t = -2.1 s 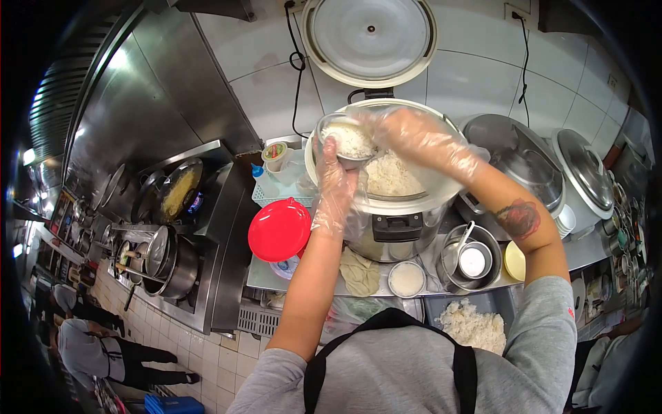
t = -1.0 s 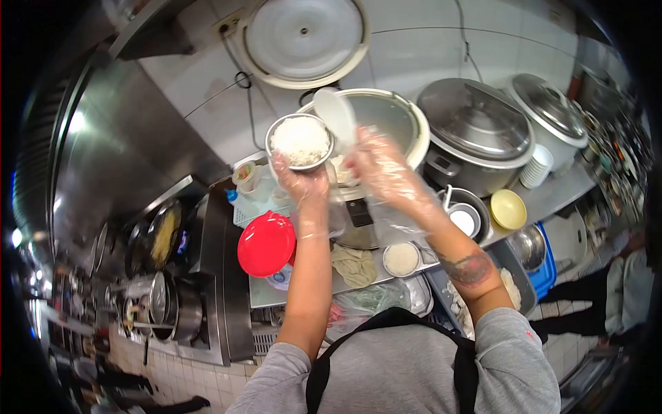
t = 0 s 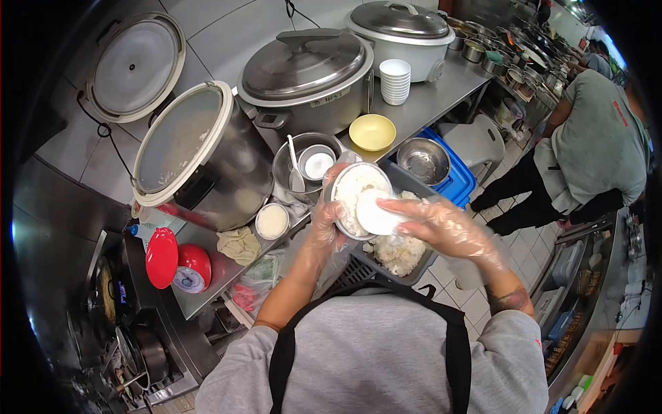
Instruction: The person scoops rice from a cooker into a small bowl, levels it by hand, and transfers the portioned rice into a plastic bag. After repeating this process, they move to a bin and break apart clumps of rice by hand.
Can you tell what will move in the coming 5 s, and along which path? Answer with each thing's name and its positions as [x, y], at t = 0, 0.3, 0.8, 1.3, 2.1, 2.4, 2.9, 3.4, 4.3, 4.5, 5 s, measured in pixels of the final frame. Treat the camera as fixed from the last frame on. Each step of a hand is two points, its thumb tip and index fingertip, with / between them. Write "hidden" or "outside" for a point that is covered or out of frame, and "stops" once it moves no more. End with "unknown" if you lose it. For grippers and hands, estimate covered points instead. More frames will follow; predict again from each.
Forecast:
small metal rice bowl: [361, 200] [376, 204] [380, 205] [383, 204] [354, 213] [338, 223] [290, 241] [223, 280] [218, 261] stops
white plastic rice paddle: [379, 212] [389, 212] [390, 220] [399, 199] [368, 226] [348, 212] [288, 245] [300, 186] [366, 133] [408, 141] [390, 137]
left hand: [339, 207]/[347, 164] [377, 230]/[365, 171] [384, 224]/[363, 170] [394, 226]/[369, 172] [350, 229]/[333, 187] [340, 237]/[321, 196] [268, 255]/[267, 223] [210, 288]/[217, 276] [291, 175]/[291, 169] [304, 156]/[306, 155] [306, 148]/[307, 148]
right hand: [399, 230]/[383, 200] [410, 231]/[391, 201] [404, 241]/[389, 211] [414, 215]/[399, 187] [378, 242]/[365, 212] [366, 230]/[349, 206] [301, 253]/[284, 232] [301, 208]/[306, 183] [359, 146]/[361, 146] [396, 151]/[392, 155] [383, 146]/[381, 152]

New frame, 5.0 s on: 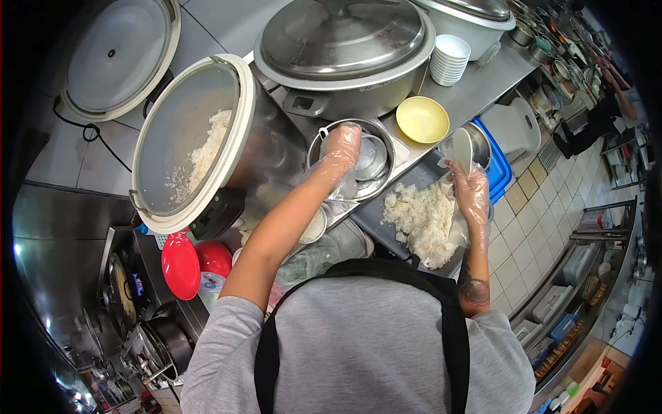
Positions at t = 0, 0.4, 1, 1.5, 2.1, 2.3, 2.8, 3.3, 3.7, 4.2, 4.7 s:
larger metal rice bowl: [367, 158] [363, 155] [361, 148] [375, 182] [361, 161] [362, 163] [319, 217] [250, 297] [170, 298] [121, 182] [130, 205]
white plastic rice paddle: [462, 151] [449, 146] [448, 155] [450, 143] [469, 147] [468, 90] [192, 131] [209, 151] [190, 162] [120, 145] [131, 146]
left hand: [350, 140]/[350, 139] [354, 144]/[348, 142] [355, 159]/[352, 124] [371, 196]/[390, 175] [367, 158]/[359, 144] [361, 170]/[360, 146] [306, 235]/[316, 222] [242, 328]/[244, 307] [162, 323]/[162, 293] [106, 174]/[116, 179] [128, 238]/[129, 206]
right hand: [454, 163]/[448, 165] [437, 161]/[428, 165] [437, 170]/[434, 171] [450, 165]/[445, 167] [476, 148]/[465, 146] [474, 114]/[469, 94] [197, 113]/[200, 109] [212, 146]/[214, 142] [200, 159]/[207, 155] [132, 139]/[141, 131] [176, 136]/[180, 131]

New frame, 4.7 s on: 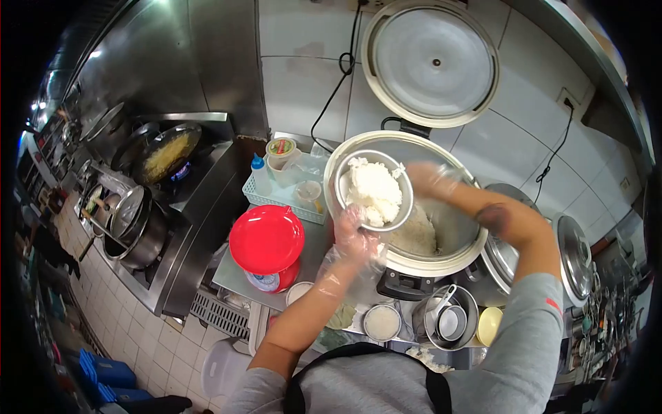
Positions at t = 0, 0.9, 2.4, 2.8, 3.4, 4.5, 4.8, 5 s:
larger metal rice bowl: [373, 190] [360, 188] [373, 184] [370, 178] [394, 179] [386, 173] [390, 170] [382, 170]
white plastic rice paddle: [417, 162] [418, 183] hidden [419, 178] [422, 171] [431, 145] [423, 171] [410, 169]
left hand: [343, 205]/[354, 179] [377, 191]/[336, 165] [365, 197]/[343, 164] [369, 182]/[334, 158] [363, 158]/[389, 156] [363, 168]/[369, 151] [399, 186]/[356, 147] [385, 187]/[357, 149]
right hand: [407, 184]/[409, 182] [429, 194]/[428, 191] [397, 248]/[387, 246] [431, 192]/[426, 180] [439, 203]/[436, 165] [439, 185]/[428, 171] [422, 214]/[425, 181] [420, 217]/[420, 186]

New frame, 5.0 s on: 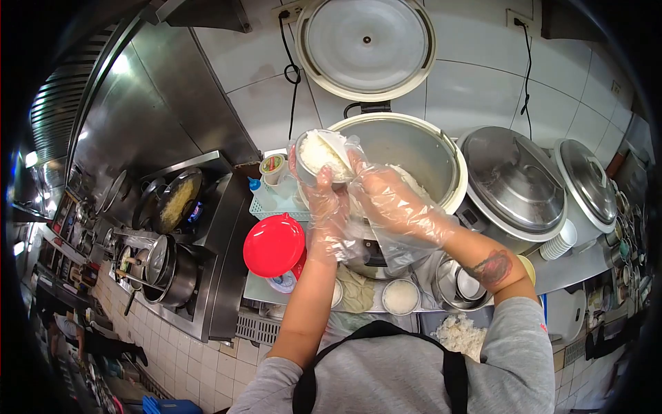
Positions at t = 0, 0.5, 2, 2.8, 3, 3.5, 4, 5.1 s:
larger metal rice bowl: [324, 157] [329, 161] [468, 293] [523, 381] [521, 379] [517, 377] [510, 380] [493, 381]
white plastic rice paddle: [336, 148] [336, 148] [471, 324] [535, 396] [527, 393] [526, 385] [524, 387] [498, 402]
left hand: [325, 171]/[302, 148] [310, 163]/[320, 147] [447, 294]/[470, 255] [516, 398]/[530, 351] [514, 399]/[528, 352] [512, 396]/[522, 344] [504, 401]/[516, 352] [491, 387]/[498, 351]
right hand: [359, 185]/[355, 159] [363, 162]/[361, 147] [463, 345]/[489, 309] [527, 403]/[539, 379] [519, 403]/[531, 379] [515, 395]/[527, 369] [515, 397]/[521, 371] [495, 406]/[503, 382]

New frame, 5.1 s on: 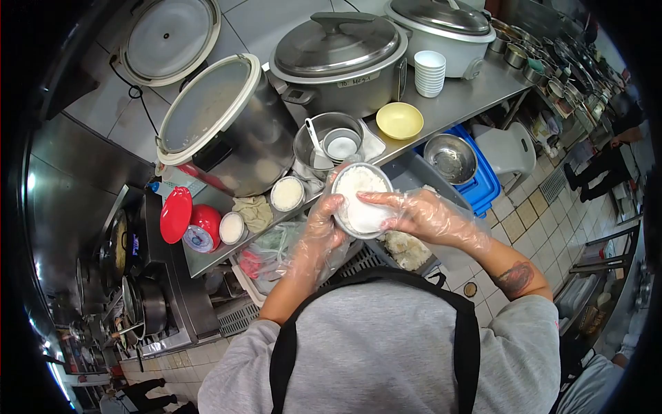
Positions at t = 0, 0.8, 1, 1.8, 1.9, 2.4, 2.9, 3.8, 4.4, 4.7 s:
larger metal rice bowl: [362, 200] [326, 201] [292, 209] [164, 274] [169, 282] [179, 293] [179, 259] [182, 265] [210, 240] [248, 222]
metal bowl of packed rice: [288, 194] [288, 194] [288, 194] [288, 194] [288, 194] [288, 194] [288, 194] [288, 194] [304, 204] [343, 216]
white plastic rice paddle: [368, 214] [340, 198] [334, 165] [336, 154] stops
hinged rice cooker lid: [169, 38] [169, 38] [169, 38] [169, 38] [169, 38] [170, 36] [174, 72] [217, 98] stops
left hand: [343, 200]/[351, 169] [316, 210]/[312, 175] [270, 218]/[280, 196] [151, 293]/[155, 270] [155, 301]/[159, 280] [166, 314]/[168, 297] [164, 274]/[167, 260] [164, 275]/[180, 250] [187, 241]/[212, 223] [225, 218]/[259, 200]
right hand: [383, 225]/[363, 190] [349, 216]/[340, 190] [340, 173]/[332, 157] outside outside outside [209, 36]/[179, 28] [297, 187]/[308, 190] [315, 209]/[322, 212] [359, 226]/[359, 224]

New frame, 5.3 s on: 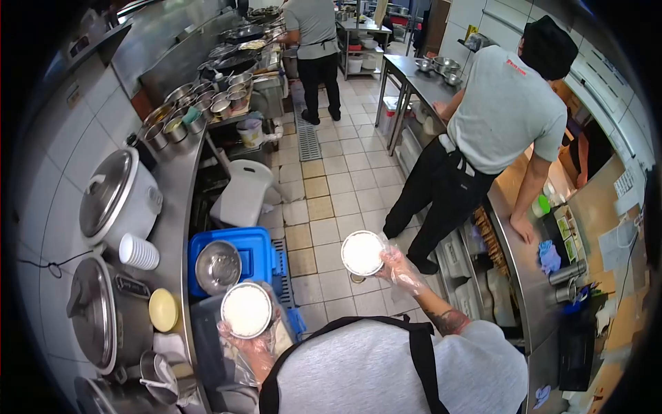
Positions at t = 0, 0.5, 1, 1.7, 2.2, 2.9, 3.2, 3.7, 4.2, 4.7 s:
larger metal rice bowl: [246, 309] [273, 142] [316, 78] [386, 73] [427, 85] hidden hidden hidden hidden hidden
metal bowl of packed rice: [363, 253] [376, 127] [417, 92] [435, 65] [435, 65] hidden hidden hidden hidden hidden
left hand: [220, 323]/[238, 289] [249, 139]/[270, 133] [299, 69]/[317, 73] [375, 64]/[383, 70] [365, 89]/[368, 96] [322, 150]/[321, 158] [327, 139]/[325, 145] [297, 267]/[298, 269] [389, 375]/[388, 375] [418, 402]/[418, 398]
right hand: [379, 253]/[373, 247] [387, 128]/[384, 129] [426, 91]/[422, 92] [453, 97]/[441, 91] [453, 101]/[440, 96] [384, 89]/[370, 94] [292, 115]/[274, 134] [239, 312]/[243, 329] [217, 412]/[224, 412] outside

